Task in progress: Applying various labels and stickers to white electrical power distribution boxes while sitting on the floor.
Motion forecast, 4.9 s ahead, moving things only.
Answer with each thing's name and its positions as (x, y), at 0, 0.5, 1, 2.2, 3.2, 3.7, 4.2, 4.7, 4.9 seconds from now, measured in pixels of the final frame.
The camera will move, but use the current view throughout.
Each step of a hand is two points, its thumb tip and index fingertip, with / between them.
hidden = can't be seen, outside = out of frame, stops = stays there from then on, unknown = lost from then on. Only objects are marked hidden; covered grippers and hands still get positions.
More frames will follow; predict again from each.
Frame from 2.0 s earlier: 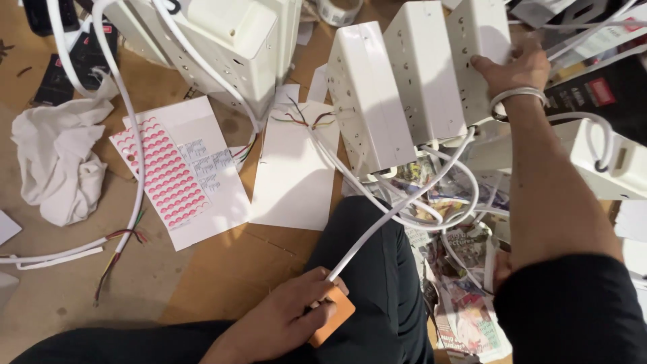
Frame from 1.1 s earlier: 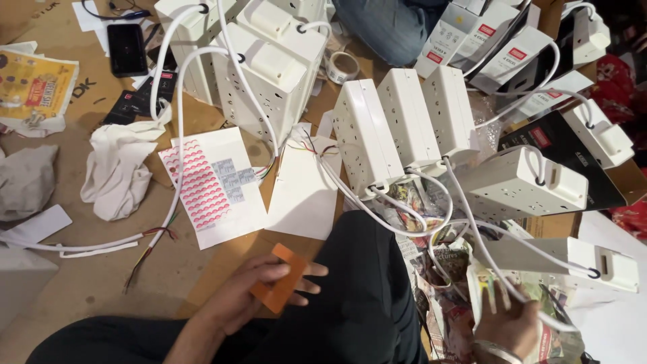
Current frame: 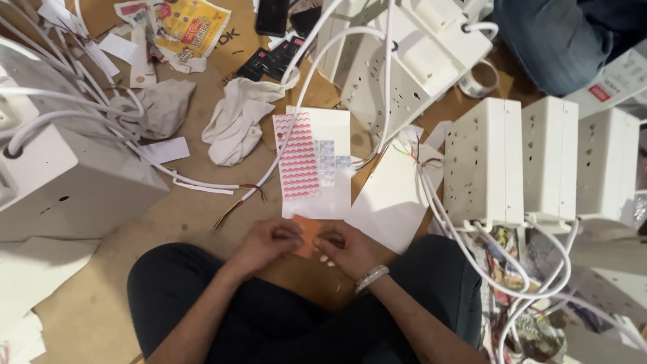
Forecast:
orange plastic card: (305, 236) (231, 194) (238, 190) (257, 194) stops
white cable with bare wire ends: (388, 76) (388, 76) (388, 76) (388, 76) (388, 76) (388, 76) (388, 76) (385, 43) (390, 50)
left hand: (295, 240)/(296, 234) (236, 204)/(228, 195) (238, 204)/(227, 191) (252, 207)/(244, 193) (257, 206)/(247, 193) stops
right hand: (318, 241)/(319, 232) (388, 79)/(396, 66) (311, 209)/(331, 184) (334, 199)/(343, 182) (345, 206)/(353, 190) (357, 197)/(363, 184) (403, 165)/(405, 162) (374, 77)/(393, 44) (383, 76)/(392, 53)

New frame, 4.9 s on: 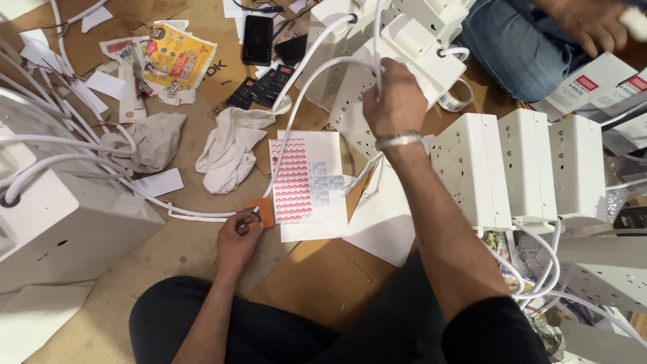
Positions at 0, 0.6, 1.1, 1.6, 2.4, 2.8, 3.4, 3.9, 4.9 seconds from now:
orange plastic card: (260, 211) (262, 212) (264, 214) (266, 228) (266, 228) (266, 228) (266, 228) (266, 228) hidden
white power box with cable: (364, 93) (364, 93) (364, 93) (370, 107) (422, 184) (364, 258) (362, 268) (399, 260) (399, 260)
red sticker sheet: (291, 180) (291, 180) (291, 180) (291, 180) (291, 180) (291, 180) (289, 171) (321, 150) (309, 263)
white cable with bare wire ends: (378, 66) (305, 113) (314, 112) stops
left hand: (261, 225)/(250, 215) (228, 194)/(262, 196) (255, 225)/(258, 212) (217, 214)/(204, 193) (243, 225)/(238, 209) (290, 247)/(282, 223) (282, 192)/(264, 180) (293, 160)/(288, 157) (286, 257)/(274, 230)
right hand: (374, 91)/(381, 69) (273, 189)/(289, 159) (322, 188)/(331, 169) (371, 105)/(404, 63) (439, 189)/(478, 172) (416, 268)/(431, 251) (398, 265)/(432, 227) (378, 227)/(407, 193) (340, 232)/(333, 226)

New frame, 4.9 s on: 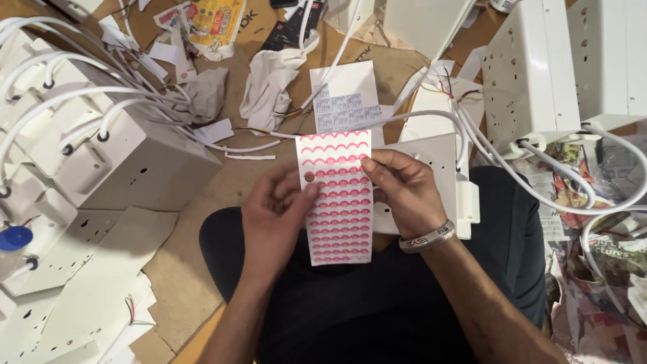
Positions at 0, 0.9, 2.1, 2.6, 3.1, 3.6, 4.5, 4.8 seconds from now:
white power box with cable: (430, 177) (430, 177) (430, 177) (430, 177) (430, 177) (377, 195) (385, 195) (389, 190)
red sticker sheet: (339, 197) (374, 189) (350, 195) (290, 174) (292, 169) stops
small red sticker: hidden hidden hidden (266, 147) (315, 190) (337, 191) (357, 186) (357, 186)
left hand: (314, 189)/(302, 167) (369, 154)/(368, 136) (343, 164)/(340, 152) (259, 150)/(263, 145) (308, 196)/(305, 185) (336, 196)/(333, 193) (326, 191)/(319, 174) (321, 144)/(315, 133)
right hand: (369, 166)/(362, 162) (377, 162)/(372, 149) (357, 172)/(350, 159) (296, 152)/(300, 134) (331, 188)/(324, 193) (442, 186)/(461, 172) (451, 182)/(460, 174) (437, 169)/(468, 147)

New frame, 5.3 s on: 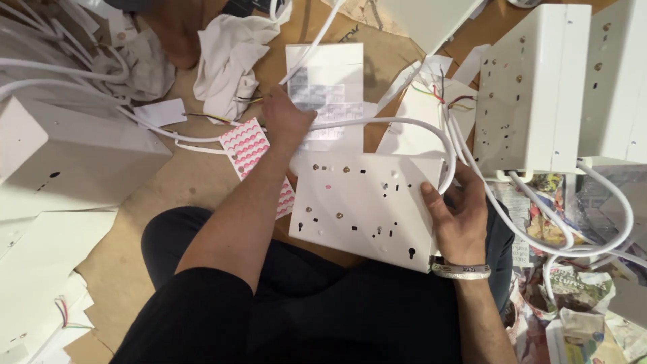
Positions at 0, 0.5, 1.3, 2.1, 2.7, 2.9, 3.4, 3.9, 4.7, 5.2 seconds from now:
white power box with cable: (366, 207) (364, 214) (371, 241) (303, 327) stops
white sheet of silver labels: (327, 98) (321, 83) (275, 97) (225, 121) (196, 124) (201, 124) (243, 128) (259, 151) (257, 153) (261, 180)
left hand: (313, 111)/(283, 91) (292, 80)/(282, 75) (240, 99)/(235, 74) (199, 178)/(196, 145) (199, 165)/(205, 139) (195, 176)/(203, 144) (110, 194)/(154, 145) (198, 186)/(200, 169) (199, 192)/(198, 173) (190, 206)/(196, 178)
right hand: (425, 188)/(450, 165) (409, 211)/(440, 168) (435, 206)/(494, 172) (316, 136)/(317, 110) (335, 137)/(338, 124) (344, 129)/(347, 117) (382, 114)/(387, 101) (385, 118)/(386, 100) (381, 118)/(383, 99) (380, 137)/(380, 117)

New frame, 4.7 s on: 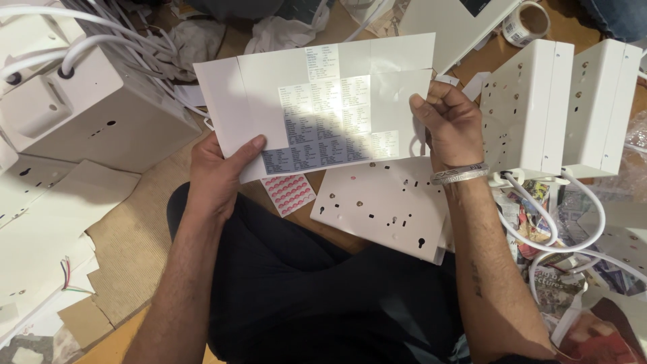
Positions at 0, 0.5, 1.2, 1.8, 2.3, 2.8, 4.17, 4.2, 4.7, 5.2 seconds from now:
white sheet of silver labels: (321, 108) (321, 132) (318, 165) (317, 164) (315, 168) (314, 165) (307, 213) (307, 213) (308, 210) (306, 208)
left hand: (260, 141)/(258, 128) (256, 148)/(259, 130) (318, 125)/(308, 92) (322, 133)/(325, 120) (325, 133)/(327, 123) (324, 135)/(325, 120) (357, 157)/(367, 117) (357, 158)/(366, 117) (356, 158)/(370, 121) (356, 160)/(372, 128)
right hand: (415, 102)/(418, 87) (410, 119)/(412, 104) (399, 133)/(400, 119) (382, 168)/(379, 144) (382, 170)/(379, 149) (381, 167)/(380, 148) (368, 178)/(365, 163) (367, 178)/(365, 165) (367, 180)/(367, 168) (367, 183)/(368, 168)

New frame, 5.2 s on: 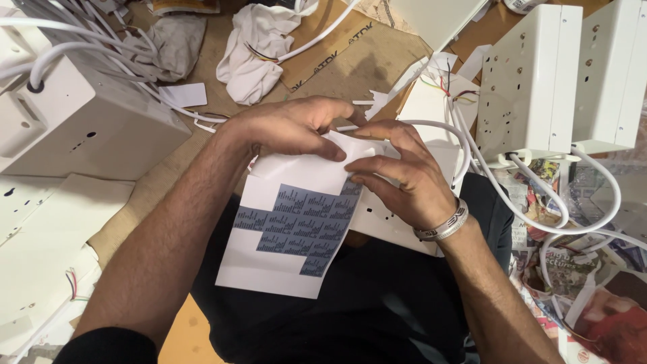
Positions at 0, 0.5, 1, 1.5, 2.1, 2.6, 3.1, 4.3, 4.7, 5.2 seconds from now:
white sheet of silver labels: (293, 215) (286, 222) (287, 227) (311, 214) (313, 210) (368, 97) (364, 113) (369, 82) (336, 68) (325, 86)
silver label: hidden hidden hidden hidden hidden hidden hidden (171, 85) (204, 106) (207, 105)
left hand: (342, 161)/(359, 123) (341, 165)/(359, 129) (343, 166)/(361, 130) (336, 147)/(359, 111) (356, 132)/(359, 92) (360, 166)/(356, 143) (352, 167)/(355, 149) (149, 101)/(162, 98) (162, 116)/(177, 114) (177, 117)/(194, 119)
right hand: (355, 185)/(354, 169) (356, 187)/(356, 177) (357, 189)/(356, 177) (371, 175)/(374, 149) (386, 166)/(373, 161) (381, 157)/(365, 151) (376, 160)/(359, 151) (432, 116)/(425, 117) (372, 83)/(364, 80) (371, 94)/(365, 100)

